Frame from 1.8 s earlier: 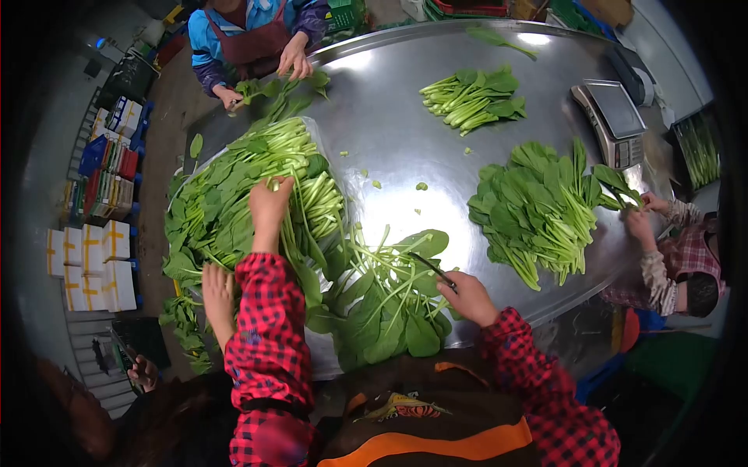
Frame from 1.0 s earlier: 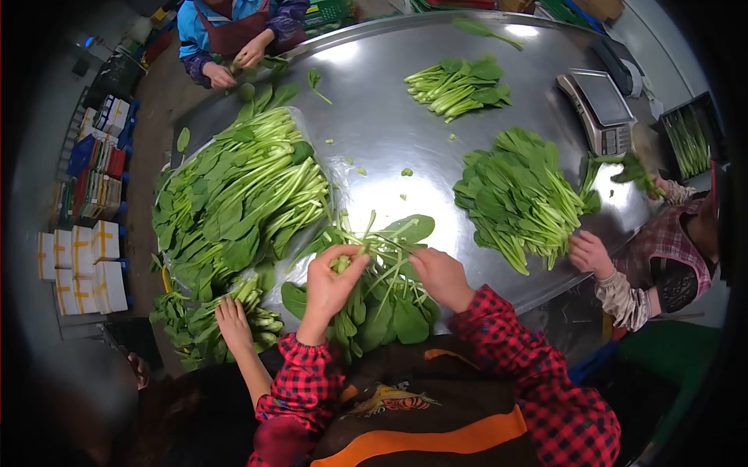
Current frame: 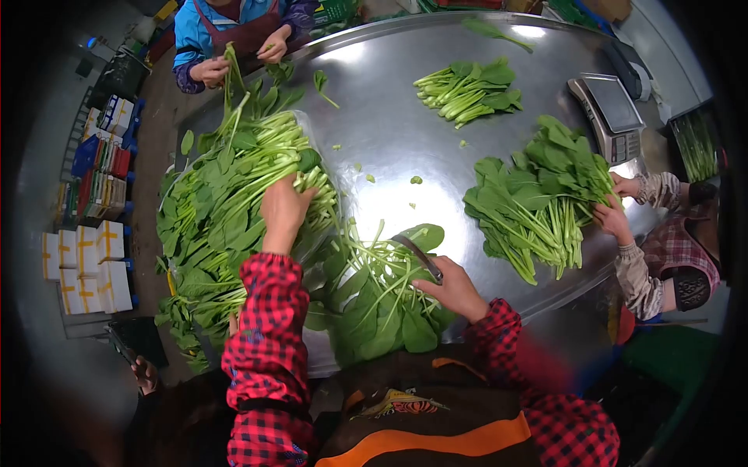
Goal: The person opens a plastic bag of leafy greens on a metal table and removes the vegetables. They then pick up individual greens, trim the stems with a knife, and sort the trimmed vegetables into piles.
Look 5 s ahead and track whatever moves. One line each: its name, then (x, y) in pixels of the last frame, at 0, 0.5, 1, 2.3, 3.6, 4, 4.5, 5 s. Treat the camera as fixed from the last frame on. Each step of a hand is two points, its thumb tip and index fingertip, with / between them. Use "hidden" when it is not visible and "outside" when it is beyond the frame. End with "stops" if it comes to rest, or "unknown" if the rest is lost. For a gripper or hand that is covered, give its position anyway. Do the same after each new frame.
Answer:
curved knife with white handle: (421, 256) (405, 253) (404, 250) (439, 228) (421, 239) (423, 252) (391, 252) (425, 246)
bunch of leafy greens: (297, 212) (349, 298) (367, 315) (356, 319) (303, 313) (306, 212) (342, 296) (341, 318)
left hand: (315, 191)/(298, 183) (366, 256)/(358, 252) (393, 291)/(382, 284) (373, 269)/(375, 258) (301, 260)/(298, 258) (313, 182)/(296, 171) (357, 257)/(347, 252) (340, 273)/(342, 263)
right hand: (417, 280)/(425, 264) (423, 263)/(419, 253) (401, 279)/(400, 270) (423, 233)/(427, 241) (413, 275)/(419, 260) (419, 276)/(421, 267) (407, 264)/(405, 256) (418, 271)/(419, 264)

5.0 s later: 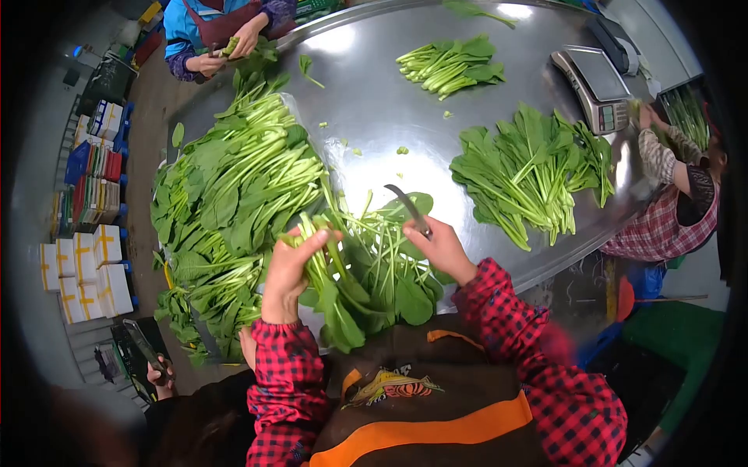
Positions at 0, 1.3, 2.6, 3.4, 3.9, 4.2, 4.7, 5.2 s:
curved knife with white handle: (411, 209) (552, 199) (461, 193) (282, 295) (343, 229) (309, 276) (319, 246) (342, 251)
bunch of leafy greens: (328, 280) (539, 176) hidden hidden hidden hidden hidden hidden
bunch of leafy greens: hidden hidden (235, 334) (289, 341) (306, 327) (305, 331) (294, 348) (311, 351)
left hand: (326, 233)/(328, 225) (342, 241)/(343, 237) (260, 336)/(252, 326) (288, 306)/(282, 294) (317, 299)/(306, 288) (324, 310)/(308, 301) (289, 315)/(296, 301) (306, 303)/(318, 297)
right hand: (406, 233)/(407, 228) (569, 184)/(561, 187) (450, 174)/(448, 170) (305, 296)/(293, 288) (348, 266)/(346, 253) (316, 307)/(321, 290) (335, 271)/(336, 257) (350, 273)/(342, 261)

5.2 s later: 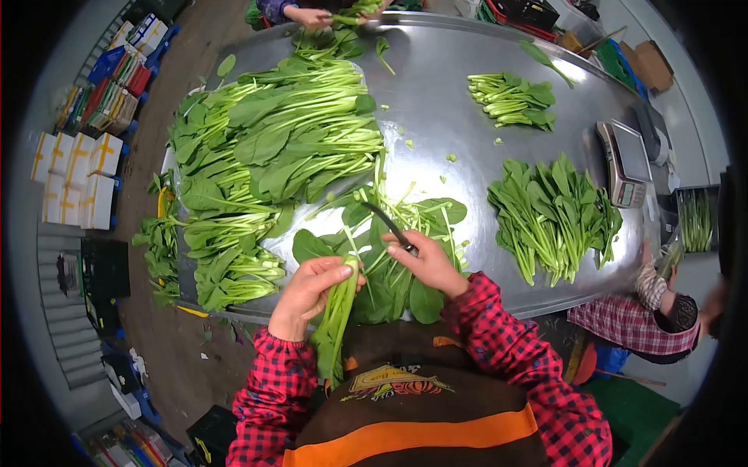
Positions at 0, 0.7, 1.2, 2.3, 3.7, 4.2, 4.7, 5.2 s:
curved knife with white handle: (390, 226) (448, 214) (402, 222) (425, 226) (414, 210) (401, 222) (445, 210) (417, 221)
bunch of leafy greens: (334, 318) (243, 247) (250, 248) (325, 281) (356, 287) (360, 278) (249, 259) (253, 252)
left hand: (347, 265)/(358, 263) (266, 235)/(261, 229) (268, 239)/(265, 227) (340, 229)/(333, 229) (385, 250)/(381, 236) (391, 250)/(381, 222) (257, 235)/(251, 226) (260, 231)/(257, 223)
right hand: (392, 249)/(387, 236) (435, 238)/(442, 229) (411, 246)/(409, 240) (431, 246)/(431, 243) (411, 236)/(411, 224) (398, 242)/(401, 234) (434, 232)/(446, 215) (420, 241)/(427, 229)

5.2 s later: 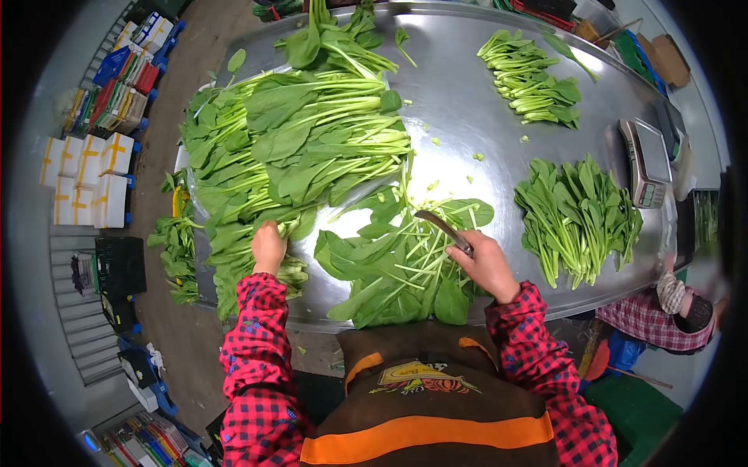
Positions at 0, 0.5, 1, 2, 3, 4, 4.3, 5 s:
curved knife with white handle: (448, 230) (422, 236) (444, 227) (459, 233) (408, 254) (552, 249) (571, 248) (507, 252)
bunch of leafy greens: (275, 257) (323, 288) (365, 309) (272, 314) (364, 306) (499, 258) (570, 225) hidden
left hand: (281, 235)/(277, 227) (346, 260)/(343, 248) (396, 276)/(395, 264) (292, 297)/(285, 292) (385, 266)/(374, 262) (426, 228)/(402, 203) (378, 258)/(372, 249) (294, 313)/(292, 313)
right hand: (450, 251)/(457, 238) (436, 261)/(436, 249) (442, 252)/(442, 239) (462, 253)/(472, 229) (418, 266)/(416, 254) (524, 238)/(515, 230) (589, 239)/(582, 241) (507, 232)/(500, 231)

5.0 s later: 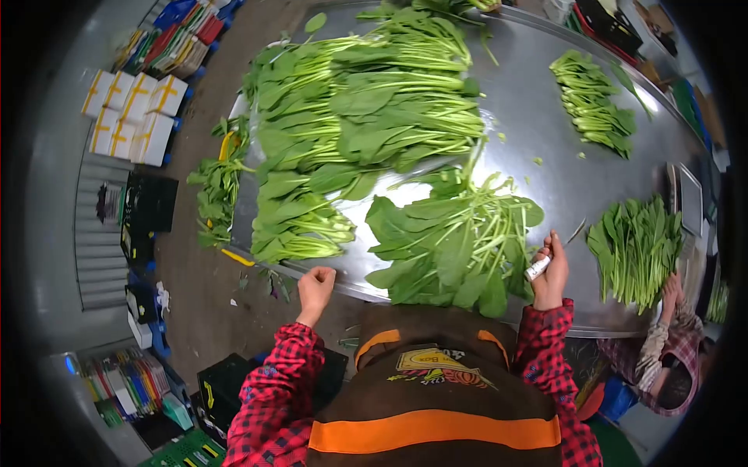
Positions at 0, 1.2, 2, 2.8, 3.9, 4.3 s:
curved knife with white handle: (553, 253) (468, 263) (498, 218) (401, 240) (414, 255) (392, 244)
bunch of leafy greens: hidden (366, 260) (281, 246) (344, 264) (300, 254) (340, 270)
left hand: (332, 272)/(329, 271) (391, 249)/(395, 232) (314, 243)/(310, 233) (383, 252)/(382, 236) (333, 257)/(331, 244) (375, 256)/(373, 242)
right hand: (556, 234)/(550, 232) (467, 276)/(472, 267) (474, 238)/(486, 236) (415, 261)/(415, 250) (417, 274)/(425, 260) (404, 266)/(405, 257)

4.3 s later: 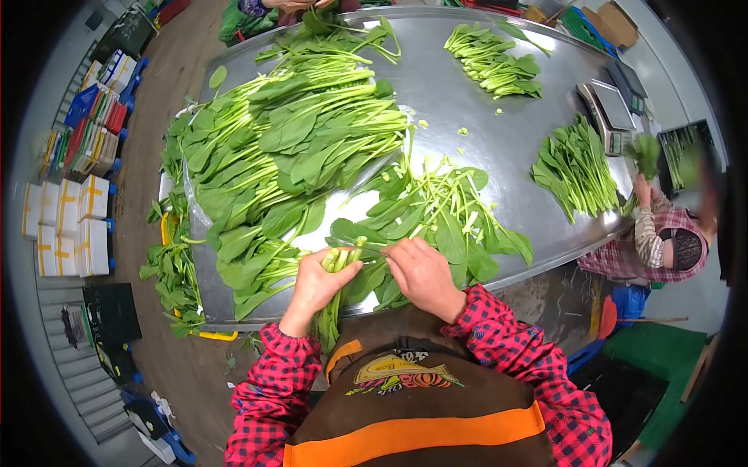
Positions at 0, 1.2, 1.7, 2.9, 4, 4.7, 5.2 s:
curved knife with white handle: (372, 248) (399, 255) (383, 235) (420, 212) (454, 221) (454, 207) hidden
bunch of leafy greens: (332, 294) (281, 274) (342, 288) (367, 278) (395, 255) (413, 265) (466, 236)
left hand: (359, 266)/(351, 255) (304, 266)/(299, 252) (360, 249)/(357, 238) (399, 262)/(389, 236) (424, 227)/(420, 215) (436, 234)/(433, 217) (466, 159)/(464, 160)
right hand: (391, 263)/(389, 254) (410, 271)/(413, 265) (402, 245)/(400, 234) (413, 231)/(411, 232) (463, 234)/(463, 228) (452, 230)/(447, 225) (460, 248)/(450, 232)

